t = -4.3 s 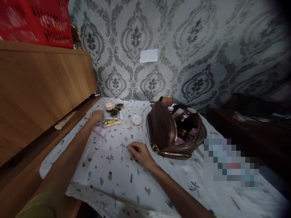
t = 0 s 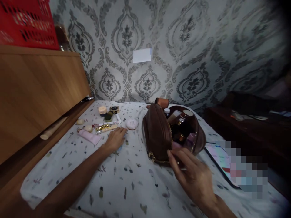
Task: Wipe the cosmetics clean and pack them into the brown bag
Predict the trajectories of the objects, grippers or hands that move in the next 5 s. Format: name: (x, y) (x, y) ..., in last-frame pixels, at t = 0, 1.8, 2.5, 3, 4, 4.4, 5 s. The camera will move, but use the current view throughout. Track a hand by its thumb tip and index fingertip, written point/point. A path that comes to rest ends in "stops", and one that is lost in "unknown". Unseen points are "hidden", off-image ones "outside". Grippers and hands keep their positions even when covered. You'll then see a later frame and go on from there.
blue cleaning cloth: hidden hidden (105, 136) (102, 143) (116, 125) (117, 133) (116, 143)
pink tube with silver cap: (89, 136) hidden (119, 138) (121, 143) (128, 139) (128, 139) (127, 147)
right hand: (170, 153)/(170, 155) (121, 159)/(120, 158) (122, 153)/(124, 146) (127, 152)/(125, 149) (130, 145)/(129, 146) (132, 145)/(131, 146) (124, 156)/(126, 150)

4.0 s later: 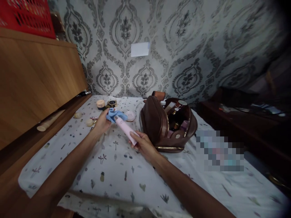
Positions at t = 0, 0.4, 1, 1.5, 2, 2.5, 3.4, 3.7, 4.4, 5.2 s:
blue cleaning cloth: (115, 116) (117, 122) (116, 131) (115, 127) (116, 125) (116, 127) (127, 125) (131, 128) (128, 130) (121, 132)
pink tube with silver cap: (126, 129) (128, 129) (126, 137) (127, 133) (129, 133) (126, 131) (134, 132) (125, 138) (125, 140) (120, 140)
left hand: (111, 107)/(113, 109) (121, 114)/(122, 114) (126, 122)/(119, 125) (123, 119)/(122, 119) (123, 119)/(123, 116) (124, 119)/(121, 122) (129, 121)/(126, 121) (132, 129)/(129, 126) (128, 133)/(133, 131) (120, 135)/(126, 133)
right hand: (130, 132)/(128, 134) (131, 131)/(130, 134) (124, 143)/(125, 138) (126, 141)/(126, 135) (127, 137)/(127, 137) (126, 139)/(126, 133) (133, 129)/(128, 129) (127, 136)/(127, 145) (136, 128)/(135, 128) (133, 133)/(131, 127)

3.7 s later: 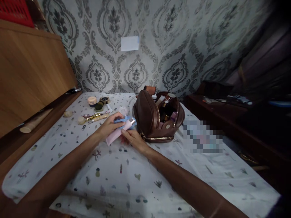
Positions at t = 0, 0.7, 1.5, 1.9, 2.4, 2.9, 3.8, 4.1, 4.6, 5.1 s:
blue cleaning cloth: (124, 122) (121, 124) (114, 126) (97, 133) (106, 133) (116, 130) (112, 126) (119, 124) (120, 123) (117, 121)
pink tube with silver cap: (119, 133) (119, 135) (114, 135) (117, 133) (118, 133) (124, 129) (118, 129) (122, 129) stops
left hand: (126, 123)/(122, 121) (122, 127)/(127, 125) (114, 129)/(119, 127) (104, 133)/(108, 132) (106, 136)/(112, 137) (117, 131)/(123, 133) (112, 128)/(117, 128) (118, 127)/(123, 124) (125, 124)/(123, 123) (118, 120)/(118, 120)
right hand: (121, 130)/(121, 140) (130, 122)/(129, 123) (126, 126)/(125, 122) (126, 125)/(127, 122) (127, 124)/(126, 122) (125, 126)/(126, 125) (126, 125)/(127, 124) (125, 126)/(126, 123) (124, 127)/(128, 128) (126, 125)/(127, 129)

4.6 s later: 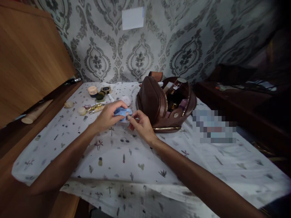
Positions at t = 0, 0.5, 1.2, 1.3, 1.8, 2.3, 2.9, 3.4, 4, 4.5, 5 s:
blue cleaning cloth: (122, 112) (119, 111) (121, 112) (124, 116) (117, 118) (119, 124) (118, 121) (149, 113) (153, 118) (152, 118) (150, 120)
pink tube with silver cap: (126, 119) (123, 119) (125, 117) (129, 117) (128, 114) (132, 115) (134, 115) (237, 99) (191, 87) (165, 87) (163, 89)
left hand: (128, 113)/(126, 112) (120, 109)/(120, 110) (122, 113)/(121, 110) (125, 118)/(125, 112) (121, 117)/(122, 112) (128, 116)/(124, 118) (131, 101)/(123, 98) (160, 95)/(151, 99) (157, 112)/(161, 100) (154, 114)/(162, 96) (153, 114)/(158, 100)
right hand: (127, 116)/(131, 118) (129, 115)/(130, 119) (129, 117)/(129, 120) (130, 116)/(130, 119) (135, 106)/(132, 114) (130, 112)/(128, 112) (131, 116)/(127, 117) (257, 114)/(235, 104) (197, 84)/(193, 92) (164, 83)/(163, 86) (166, 87)/(161, 86)

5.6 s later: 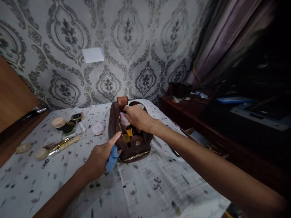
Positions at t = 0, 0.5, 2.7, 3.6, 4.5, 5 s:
blue cleaning cloth: (112, 157) (112, 158) (109, 157) (95, 135) (87, 146) (85, 151)
pink tube with silver cap: (124, 119) (123, 113) stops
round pink compact: (98, 129) (98, 129) hidden (98, 128) (96, 146) (98, 148)
left hand: (117, 149)/(120, 132) (117, 151)/(120, 131) (113, 151)/(115, 129) (100, 129)/(95, 122) (94, 140)/(93, 137) (92, 142)/(91, 149)
right hand: (124, 113)/(126, 116) (127, 136)/(123, 138) (123, 104)/(122, 105) (91, 167)/(91, 168) (96, 157)/(99, 139) (93, 160)/(100, 139)

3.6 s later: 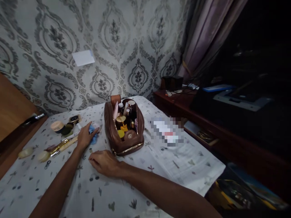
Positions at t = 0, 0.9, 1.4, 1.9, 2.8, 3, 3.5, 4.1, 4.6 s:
blue cleaning cloth: (93, 134) (85, 144) (83, 148) (89, 148) (84, 153) (82, 154) (84, 153) (90, 150) (87, 154)
round pink compact: (95, 128) (92, 143) (93, 145) (92, 146) (91, 148) (91, 149) (93, 153) (97, 147) (91, 150)
left hand: (97, 128)/(92, 122) (91, 137)/(90, 135) (89, 140)/(89, 146) (94, 142)/(96, 135) (85, 136)/(86, 136) (87, 136)/(85, 137) (87, 135)/(89, 137) (94, 143)/(92, 136) (84, 137)/(85, 146)
right hand: (90, 162)/(90, 163) (94, 153)/(96, 137) (91, 156)/(96, 137) (90, 154)/(93, 139) (91, 154)/(94, 137) (91, 157)/(92, 140) (90, 159)/(88, 148) (95, 146)/(96, 142) (93, 149)/(94, 141)

